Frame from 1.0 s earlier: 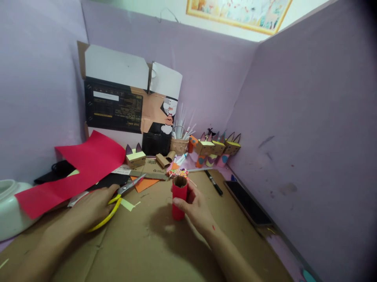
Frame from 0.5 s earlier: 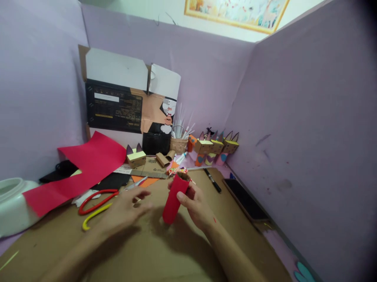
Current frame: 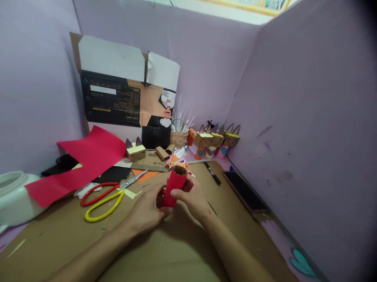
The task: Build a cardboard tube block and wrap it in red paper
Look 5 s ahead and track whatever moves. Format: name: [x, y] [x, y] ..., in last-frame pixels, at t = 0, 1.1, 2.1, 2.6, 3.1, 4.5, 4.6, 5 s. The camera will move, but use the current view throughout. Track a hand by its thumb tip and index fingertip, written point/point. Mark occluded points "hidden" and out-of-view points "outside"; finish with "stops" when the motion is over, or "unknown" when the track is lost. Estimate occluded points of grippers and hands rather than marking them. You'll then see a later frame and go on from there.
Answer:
red paper-wrapped tube: [174, 188] hidden [167, 186] [172, 197] [175, 201] [193, 181] [193, 184] [185, 193]
left hand: [170, 208]/[172, 190] [138, 173]/[152, 172] [166, 194]/[163, 182] [179, 206]/[170, 209] [178, 210]/[174, 210] unknown

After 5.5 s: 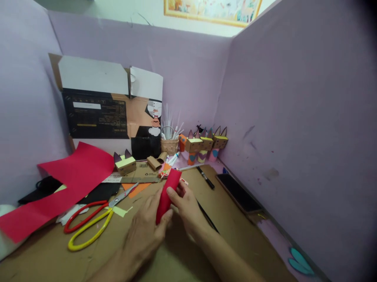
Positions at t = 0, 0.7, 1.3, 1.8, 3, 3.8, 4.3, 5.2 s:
red paper-wrapped tube: [168, 196] [161, 200] [164, 204] [164, 204] [148, 202] [148, 197] [156, 203] [145, 187]
left hand: [166, 207]/[165, 188] [165, 208]/[167, 210] [167, 208]/[168, 215] [171, 212]/[164, 227] [160, 199]/[158, 204] [161, 201]/[153, 205] [166, 210]/[163, 209] [142, 200]/[139, 186]
right hand: [166, 190]/[168, 180] [155, 211]/[156, 200] [162, 197]/[163, 189] [164, 193]/[164, 190] [158, 202]/[160, 204] [164, 195]/[167, 202] [161, 202]/[169, 214] [168, 170]/[167, 173]

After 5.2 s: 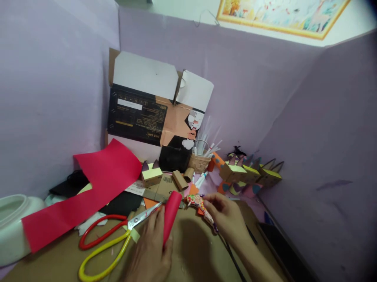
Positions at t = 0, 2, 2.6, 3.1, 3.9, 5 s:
red paper sheet: [103, 176] [180, 257] outside [211, 281] outside outside
bare cardboard tube: [180, 181] hidden outside outside outside outside
left hand: [166, 234]/[163, 209] [145, 214]/[158, 212] [189, 229]/[191, 231] [186, 228]/[186, 240] [184, 233]/[183, 247] [184, 234]/[184, 246]

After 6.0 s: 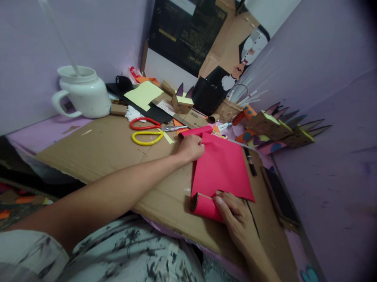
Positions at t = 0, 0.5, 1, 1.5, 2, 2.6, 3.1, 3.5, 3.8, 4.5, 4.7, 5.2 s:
red paper sheet: [219, 171] [218, 169] [220, 170] [222, 169] [222, 169] [220, 173] [220, 170] [221, 168] [214, 161] [202, 182] [203, 187] [202, 178]
bare cardboard tube: [206, 204] [206, 201] [208, 201] [207, 201] [208, 201] [231, 202] [228, 128] [225, 127] [264, 115] [275, 208] [255, 216] [217, 215]
left hand: [201, 147]/[201, 152] [201, 146]/[201, 151] [203, 145]/[202, 151] [203, 146]/[201, 151] [203, 145]/[202, 149] [202, 145]/[200, 150] [197, 147]/[197, 151] [199, 147]/[197, 152] [203, 136]/[200, 140] [221, 149]/[221, 147] [225, 156]/[236, 158] [199, 180]/[209, 172]
right hand: [215, 197]/[215, 211] [212, 192]/[210, 201] [211, 190]/[214, 199] [210, 189]/[210, 197] [212, 187]/[208, 195] [226, 207]/[234, 196] [226, 129]/[231, 128] [223, 122]/[224, 121] [262, 116]/[256, 117] [283, 213]/[259, 190] [249, 222]/[241, 200] [207, 224]/[206, 205]

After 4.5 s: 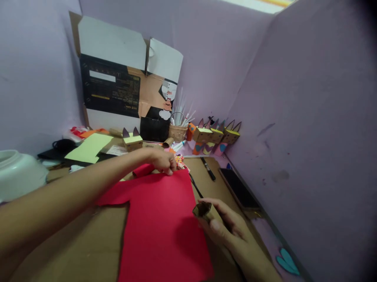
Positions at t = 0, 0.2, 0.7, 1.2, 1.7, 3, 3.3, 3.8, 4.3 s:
red paper sheet: [160, 218] [161, 224] [164, 211] [164, 211] [164, 211] [164, 211] [164, 211] [165, 212] [162, 209]
bare cardboard tube: [209, 218] [201, 233] [179, 249] [179, 248] [183, 247] [189, 259] [186, 256] [184, 250] [183, 249]
left hand: [172, 175]/[170, 174] [175, 181]/[185, 178] [161, 216]/[171, 201] [165, 240]/[176, 228] [172, 258]/[182, 246] [177, 271]/[186, 264] [151, 281]/[158, 264] [156, 262]/[159, 266] [155, 253]/[154, 267]
right hand: [211, 222]/[199, 205] [193, 245]/[191, 221] [172, 267]/[165, 244] [180, 263]/[177, 231] [220, 271]/[223, 268] [205, 273]/[204, 279] [205, 270]/[203, 277] [206, 265]/[203, 272] [194, 260]/[201, 272]

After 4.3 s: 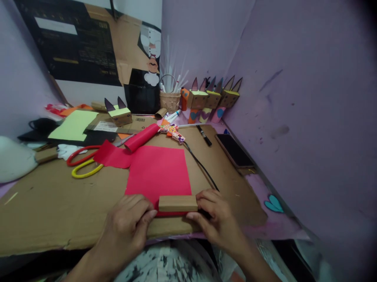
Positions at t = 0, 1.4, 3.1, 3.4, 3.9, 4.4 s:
red paper sheet: [158, 175] [155, 176] [154, 183] [151, 189] [158, 189] [159, 187]
left hand: [152, 208]/[152, 218] [158, 215]/[157, 202] [136, 179]/[137, 166] [167, 157]/[164, 153] [173, 157]/[168, 160] [167, 145]/[164, 151]
right hand: [188, 210]/[195, 218] [189, 209]/[195, 217] [190, 209]/[197, 222] [191, 210]/[196, 222] [196, 212]/[203, 225] [196, 212]/[199, 223]

